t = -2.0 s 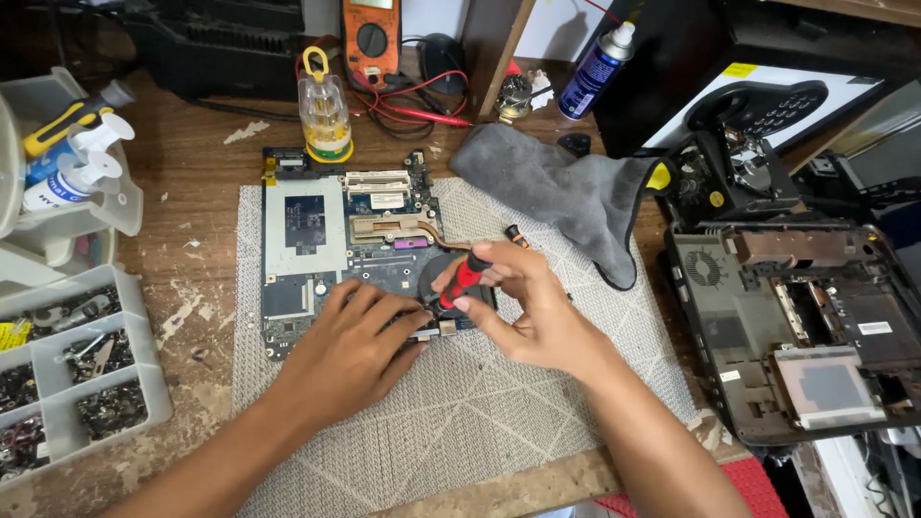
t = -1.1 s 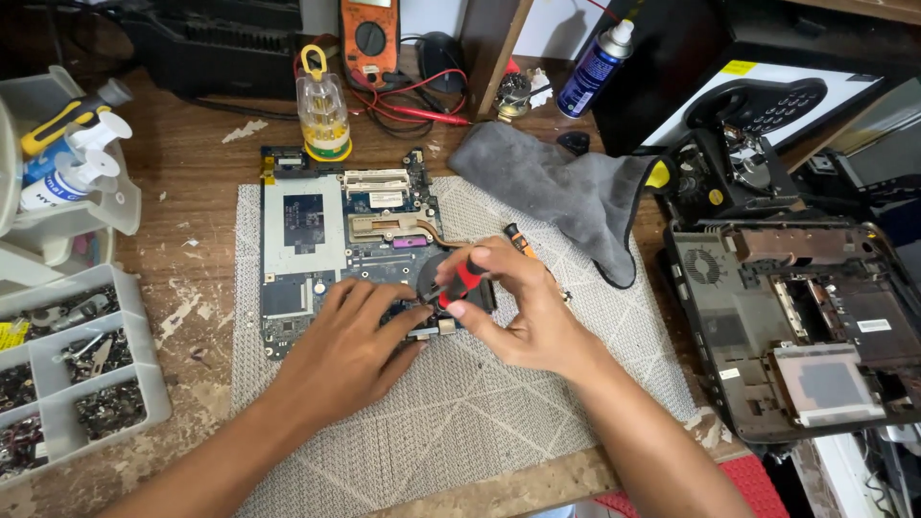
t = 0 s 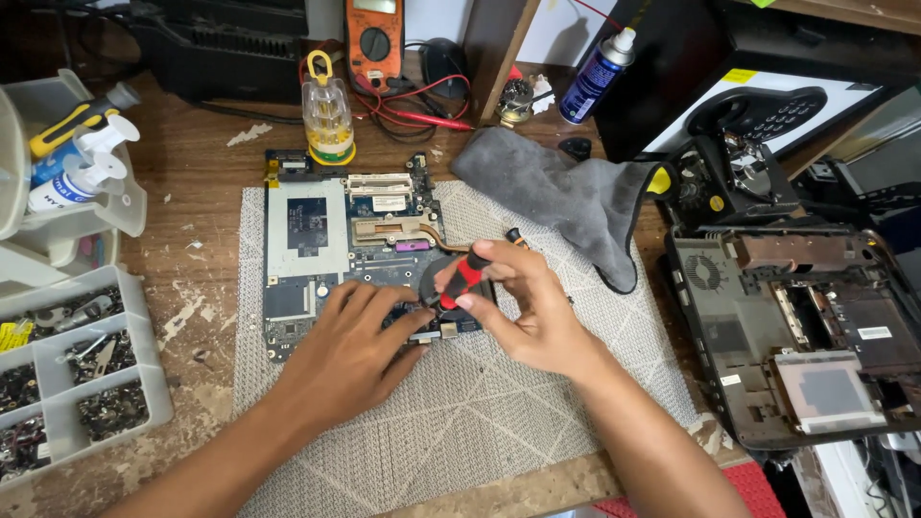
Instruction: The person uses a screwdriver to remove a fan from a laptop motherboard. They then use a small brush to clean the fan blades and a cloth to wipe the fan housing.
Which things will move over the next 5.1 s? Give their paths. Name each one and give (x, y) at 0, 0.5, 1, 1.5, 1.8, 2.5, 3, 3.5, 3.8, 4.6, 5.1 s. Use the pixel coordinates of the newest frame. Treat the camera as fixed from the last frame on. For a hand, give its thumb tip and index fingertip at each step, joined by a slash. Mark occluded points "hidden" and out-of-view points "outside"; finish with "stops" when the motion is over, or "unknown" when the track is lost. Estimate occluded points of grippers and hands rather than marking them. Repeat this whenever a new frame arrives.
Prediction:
red and black screwdriver: (459, 283) (460, 287) (459, 293) (464, 283) (462, 284) (464, 283) (467, 281) (461, 284) (461, 277) (479, 252) (478, 255)
right hand: (461, 301)/(472, 244) (460, 302)/(474, 253) (446, 316)/(470, 266) (453, 306)/(476, 252) (451, 312)/(478, 255) (464, 297)/(479, 242) (459, 299)/(482, 238) (456, 305)/(475, 247) (464, 295)/(486, 231) (489, 248)/(532, 188) (489, 249)/(529, 193)

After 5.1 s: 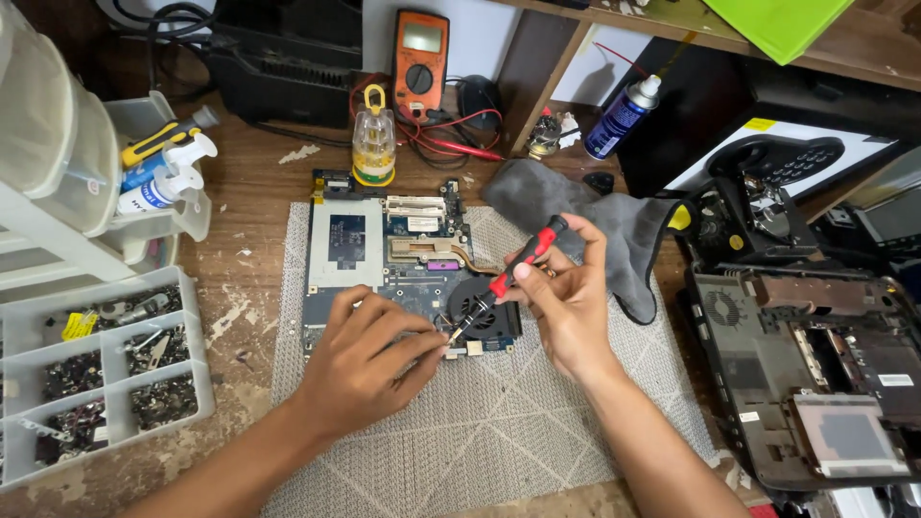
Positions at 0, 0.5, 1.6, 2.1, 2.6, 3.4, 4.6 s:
red and black screwdriver: (509, 278) (510, 275) (523, 267) (520, 274) (521, 274) (533, 297) (520, 278)
left hand: (446, 349)/(443, 343) (435, 338)/(434, 343) (261, 324)/(269, 328) (245, 303)/(262, 336) (274, 307)/(271, 330) (400, 339)/(414, 316) (427, 346)/(417, 260)
right hand: (520, 272)/(560, 223) (525, 264)/(567, 212) (526, 260)/(548, 214) (520, 262)/(536, 220) (520, 258)/(532, 222) (523, 289)/(521, 260) (487, 351)/(479, 280)

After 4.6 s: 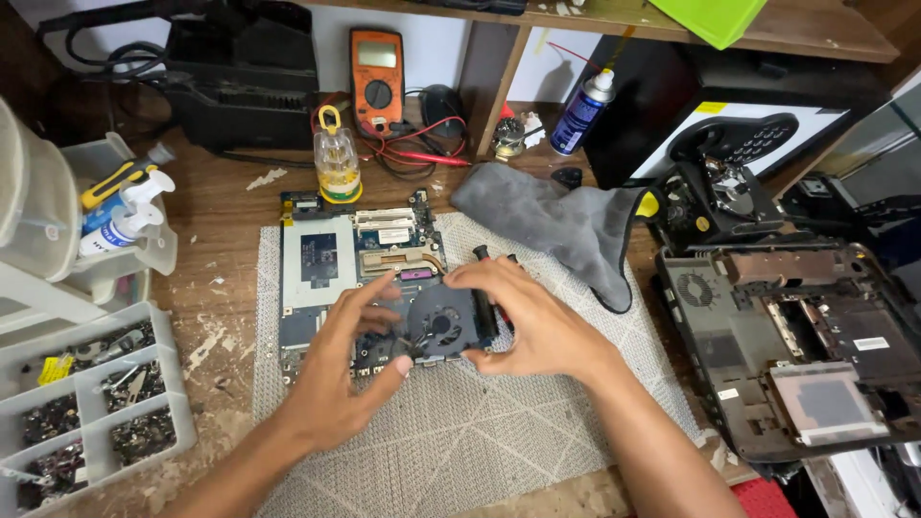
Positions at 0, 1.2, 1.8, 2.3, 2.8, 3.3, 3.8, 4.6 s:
black laptop cooling fan: (445, 322) (421, 357) (439, 367) (429, 362) (415, 347) (417, 367) stops
small yellow-handled brush: (553, 344) (553, 344) (536, 346) (547, 287) (480, 321) (479, 342) (496, 323) (483, 350)
left hand: (405, 357)/(389, 273) (441, 378)/(444, 331) (454, 389)/(447, 349) (444, 373)/(436, 346) (425, 356)/(429, 330) (444, 383)/(440, 355) (449, 394)/(448, 377) (449, 393)/(449, 373)
right hand: (466, 356)/(450, 287) (489, 293)/(473, 283) (531, 320)/(529, 311) (535, 293)/(535, 279) (476, 322)/(462, 308) (465, 340)/(459, 344) (471, 341)/(470, 350) (465, 366)/(468, 367)

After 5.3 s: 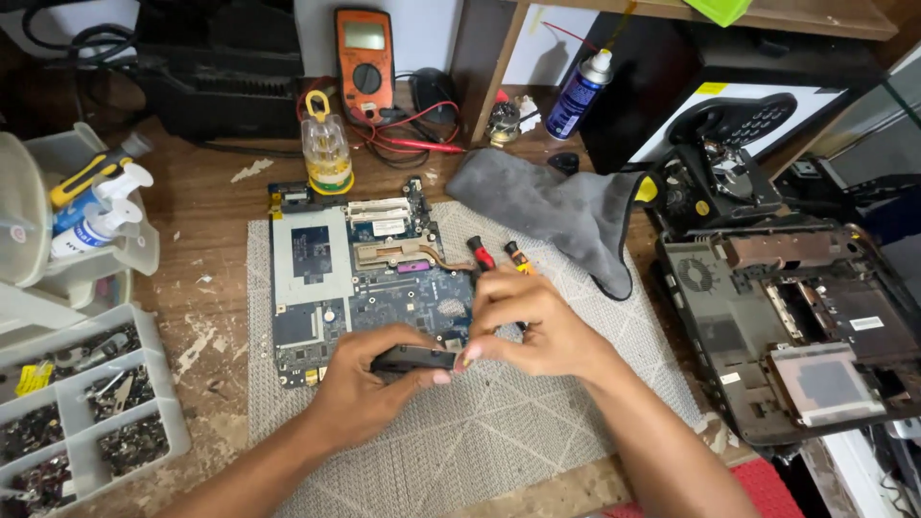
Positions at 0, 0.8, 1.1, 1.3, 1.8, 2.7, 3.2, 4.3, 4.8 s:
small yellow-handled brush: (482, 342) (483, 335) (476, 345) (485, 327) (474, 330) (483, 323) (474, 319) (488, 333) (470, 343)
left hand: (447, 382)/(446, 360) (432, 361)/(443, 348) (439, 370)/(448, 355) (436, 368)/(445, 349) (446, 360)/(437, 341) (442, 356)/(426, 344) (447, 366)/(440, 347) (448, 370)/(439, 355) (454, 405)/(429, 382)
right hand: (466, 355)/(466, 354) (456, 338)/(483, 345) (443, 354)/(481, 361) (458, 332)/(487, 338) (448, 332)/(471, 335) (454, 326)/(492, 334) (456, 320)/(485, 329) (455, 351)/(493, 342) (448, 377)/(455, 364)

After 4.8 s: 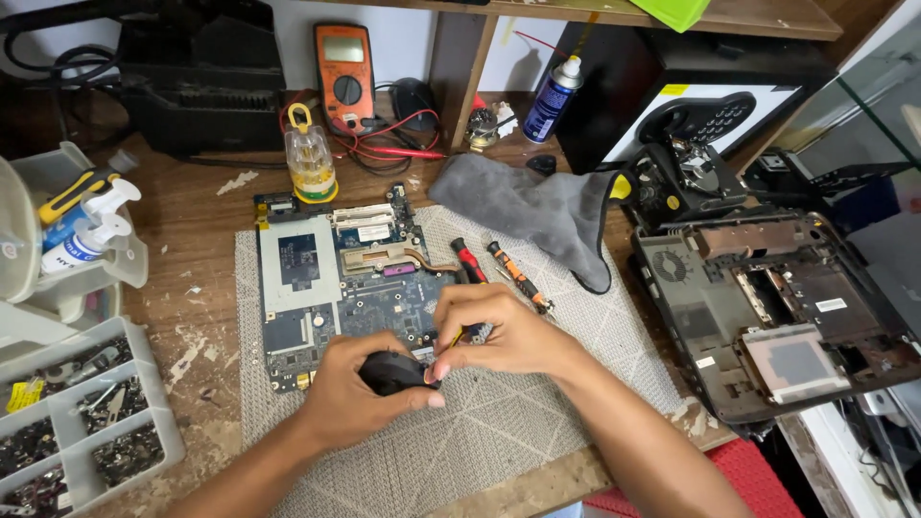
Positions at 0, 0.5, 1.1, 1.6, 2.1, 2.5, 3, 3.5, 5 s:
black laptop cooling fan: (394, 373) (396, 370) (395, 366) (393, 361) (392, 363) (395, 366) (396, 354) (393, 350) (409, 363)
small yellow-handled brush: (455, 340) (460, 337) (459, 339) (470, 342) (459, 340) (455, 342) (472, 299) (465, 319) (464, 340)
left hand: (442, 401)/(418, 381) (438, 400)/(407, 382) (437, 398)/(403, 381) (433, 400)/(404, 370) (431, 400)/(407, 372) (434, 407)/(408, 377) (431, 370)/(415, 359) (428, 362)/(426, 335) (442, 387)/(429, 364)
right hand: (434, 374)/(441, 361) (445, 353)/(452, 344) (436, 359)/(450, 352) (450, 347)/(472, 346) (423, 364)/(452, 357) (428, 365)/(460, 351) (440, 310)/(454, 311) (443, 325)/(459, 332) (432, 349)/(447, 352)

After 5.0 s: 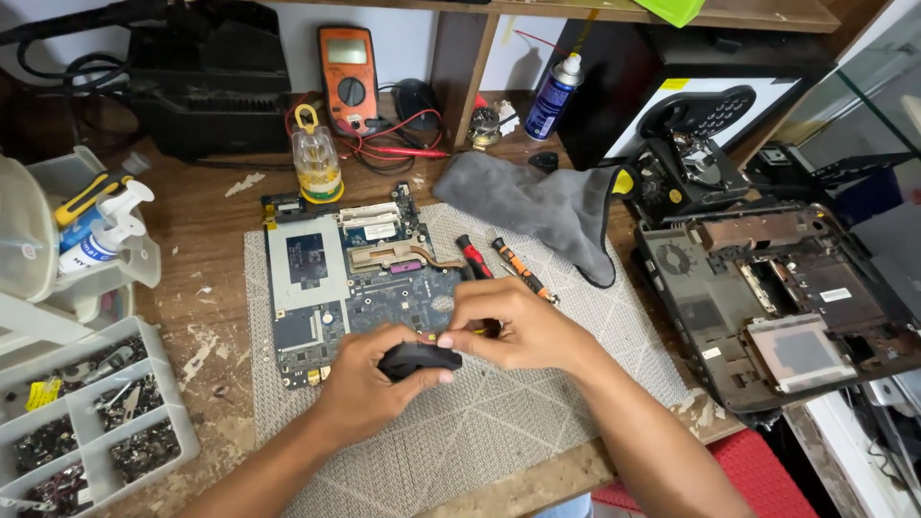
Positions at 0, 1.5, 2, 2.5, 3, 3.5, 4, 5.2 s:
black laptop cooling fan: (419, 358) (428, 359) (430, 357) (432, 359) (428, 341) (414, 331) (420, 340) (432, 354)
small yellow-handled brush: (473, 334) (467, 318) (469, 315) (470, 316) (481, 301) (456, 298) (460, 317) (451, 326)
right hand: (441, 343)/(456, 346) (433, 335)/(445, 339) (438, 332)/(451, 335) (438, 335)/(459, 340) (447, 320)/(460, 326) (464, 294)/(448, 312) (450, 319)/(469, 331) (443, 323)/(461, 334)

